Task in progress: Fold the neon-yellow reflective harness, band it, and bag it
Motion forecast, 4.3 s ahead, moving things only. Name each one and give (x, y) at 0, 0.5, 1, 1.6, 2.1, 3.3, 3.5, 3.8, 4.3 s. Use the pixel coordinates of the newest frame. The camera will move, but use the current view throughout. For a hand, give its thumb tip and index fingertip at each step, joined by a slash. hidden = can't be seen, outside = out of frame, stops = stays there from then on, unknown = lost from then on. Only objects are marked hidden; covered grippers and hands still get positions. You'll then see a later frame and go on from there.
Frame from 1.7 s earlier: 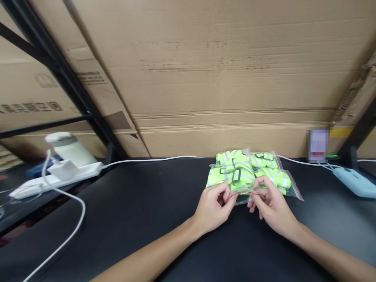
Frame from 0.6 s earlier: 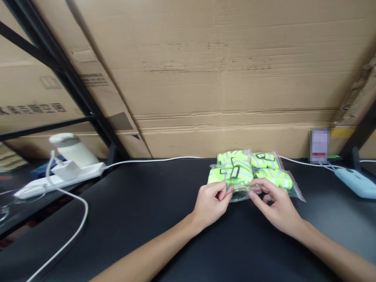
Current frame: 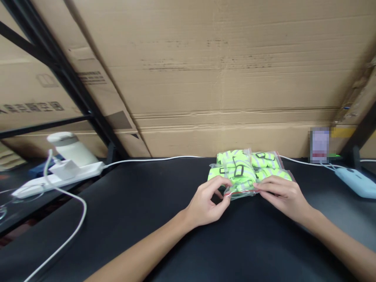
clear zip bag with neon-yellow harness: (241, 177) (243, 179) (243, 177) (245, 179) (249, 217) (250, 234) (251, 236) (251, 240) (253, 243)
left hand: (228, 194)/(233, 186) (229, 197)/(233, 197) (228, 195)/(232, 193) (223, 191)/(227, 191) (222, 184)/(223, 186) (232, 183)/(230, 193) (235, 188)/(229, 197) (237, 189)/(230, 201) (241, 195)/(234, 206)
right hand: (262, 189)/(252, 187) (266, 188)/(260, 190) (268, 186)/(261, 188) (271, 185)/(267, 187) (264, 186)/(265, 188) (258, 184)/(263, 192) (254, 187)/(254, 195) (252, 193)/(257, 203) (250, 197)/(251, 205)

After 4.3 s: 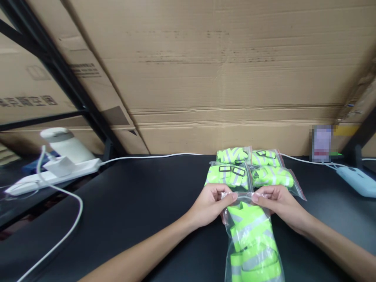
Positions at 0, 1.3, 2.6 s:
left hand: (241, 194)/(234, 205) (245, 205)/(240, 211) (240, 193)/(227, 211)
right hand: (251, 196)/(252, 204) (247, 208)/(250, 214) (248, 199)/(238, 203)

